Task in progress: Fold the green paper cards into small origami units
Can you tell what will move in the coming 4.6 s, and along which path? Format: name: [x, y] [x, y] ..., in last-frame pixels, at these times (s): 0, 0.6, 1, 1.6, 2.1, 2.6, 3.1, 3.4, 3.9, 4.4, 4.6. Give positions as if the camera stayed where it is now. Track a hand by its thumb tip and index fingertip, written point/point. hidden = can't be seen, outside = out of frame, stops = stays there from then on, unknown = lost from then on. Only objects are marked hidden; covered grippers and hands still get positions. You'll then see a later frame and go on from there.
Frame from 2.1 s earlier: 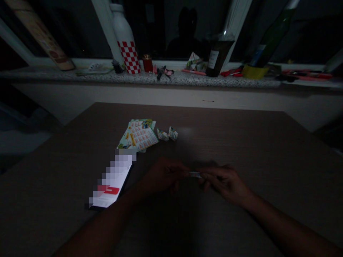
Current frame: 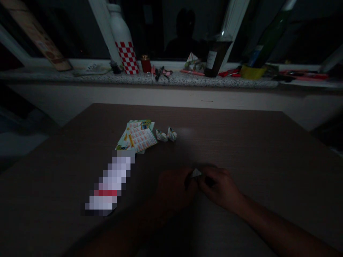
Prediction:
small folded paper origami unit: [196, 173] [200, 174] [196, 167] [194, 169] [180, 160] [165, 135] stops
green printed paper card: [143, 138] [143, 138] [143, 138] [143, 138] [143, 138] [143, 138] [143, 138] [143, 138] [141, 136] [140, 136] [137, 133]
left hand: [195, 179]/[195, 175] [203, 186]/[197, 182] [199, 177]/[194, 175] [195, 174]/[194, 177] [177, 158]/[181, 163] [161, 149]/[168, 150] [161, 150]/[166, 151] [164, 150]/[168, 152] [155, 148]/[157, 145] [143, 143]/[145, 147] [144, 137]/[144, 141]
right hand: [201, 179]/[203, 186] [200, 179]/[204, 184] [201, 181]/[197, 173] [196, 180]/[188, 171] [182, 164]/[178, 166] [168, 139]/[164, 139] [164, 139]/[161, 137] [162, 140]/[161, 140] [165, 136]/[165, 139] [165, 139]/[161, 140] [173, 149]/[168, 150]

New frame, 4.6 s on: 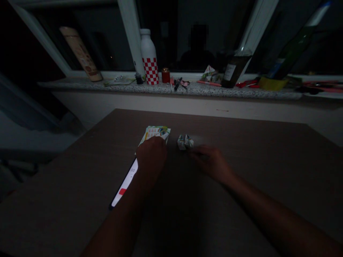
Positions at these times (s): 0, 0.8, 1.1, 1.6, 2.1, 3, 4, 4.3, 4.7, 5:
green printed paper card: [157, 137] [215, 180] [215, 182] [215, 184] stops
left hand: [165, 142]/[164, 146] [208, 174]/[202, 172] [206, 171]/[206, 178] [208, 177]/[205, 182] [208, 176]/[205, 184] stops
right hand: [192, 156]/[187, 156] [218, 181]/[215, 162] [217, 181]/[215, 162] stops

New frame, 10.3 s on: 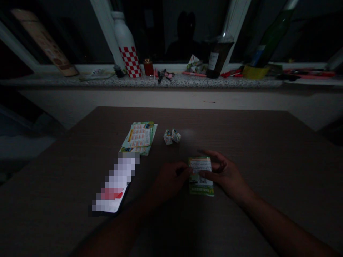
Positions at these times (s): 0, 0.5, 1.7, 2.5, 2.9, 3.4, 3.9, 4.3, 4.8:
green printed paper card: [201, 176] [195, 174] [191, 177] [192, 177] [191, 177] [190, 176] [202, 166] [200, 164] [198, 165]
left hand: [192, 168]/[192, 175] [187, 165]/[186, 171] [183, 169]/[181, 175] [183, 169]/[180, 174] [183, 169]/[180, 174] [182, 168]/[180, 173] [191, 171]/[191, 170] [187, 170]/[191, 165] [191, 168]/[187, 172]
right hand: [200, 172]/[202, 152] [201, 171]/[204, 155] [200, 176]/[196, 163] [204, 191]/[198, 170] [204, 191]/[198, 166] [204, 187]/[199, 157] [216, 155]/[206, 163] [206, 169]/[210, 164] [206, 166]/[206, 165]

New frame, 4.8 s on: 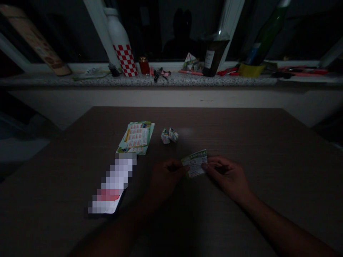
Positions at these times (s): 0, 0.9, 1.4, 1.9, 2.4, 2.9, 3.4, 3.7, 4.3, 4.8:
green printed paper card: [195, 163] [196, 170] [196, 173] [196, 172] [196, 171] [199, 174] [200, 173] [200, 171] [196, 168] [199, 165]
left hand: [188, 167]/[184, 171] [193, 174]/[193, 174] [195, 176]/[193, 178] [190, 168]/[184, 176] [190, 174]/[191, 168] [197, 179]/[197, 180] [194, 178]/[195, 179] [190, 176]/[190, 177] [186, 173]/[186, 173] [192, 177]/[193, 175]
right hand: [203, 165]/[203, 163] [204, 177]/[200, 174] [204, 179]/[201, 178] [203, 181]/[203, 181] [204, 178]/[204, 179] [203, 177]/[204, 177] [209, 172]/[210, 174] [212, 170]/[215, 172] [217, 168]/[218, 170] [205, 174]/[200, 168]

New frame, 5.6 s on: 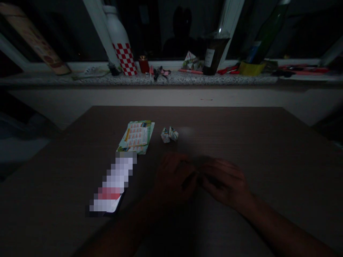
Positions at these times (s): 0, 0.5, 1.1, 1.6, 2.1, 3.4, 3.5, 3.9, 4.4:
green printed paper card: [198, 171] [199, 173] [196, 169] [196, 160] [190, 174] [193, 172] [192, 173] [199, 186] [203, 177]
left hand: [194, 174]/[196, 170] [196, 176]/[198, 175] [191, 172]/[192, 166] [184, 165]/[184, 166] [183, 163]/[183, 164] [188, 164]/[189, 166] [189, 164]/[189, 167] [195, 168]/[196, 171] [196, 173]/[196, 173]
right hand: [203, 177]/[198, 174] [202, 177]/[200, 178] [205, 176]/[204, 176] [220, 162]/[222, 166] [213, 162]/[214, 163] [206, 175]/[202, 176] [204, 176]/[201, 173] [197, 182]/[197, 171] [204, 173]/[205, 168]

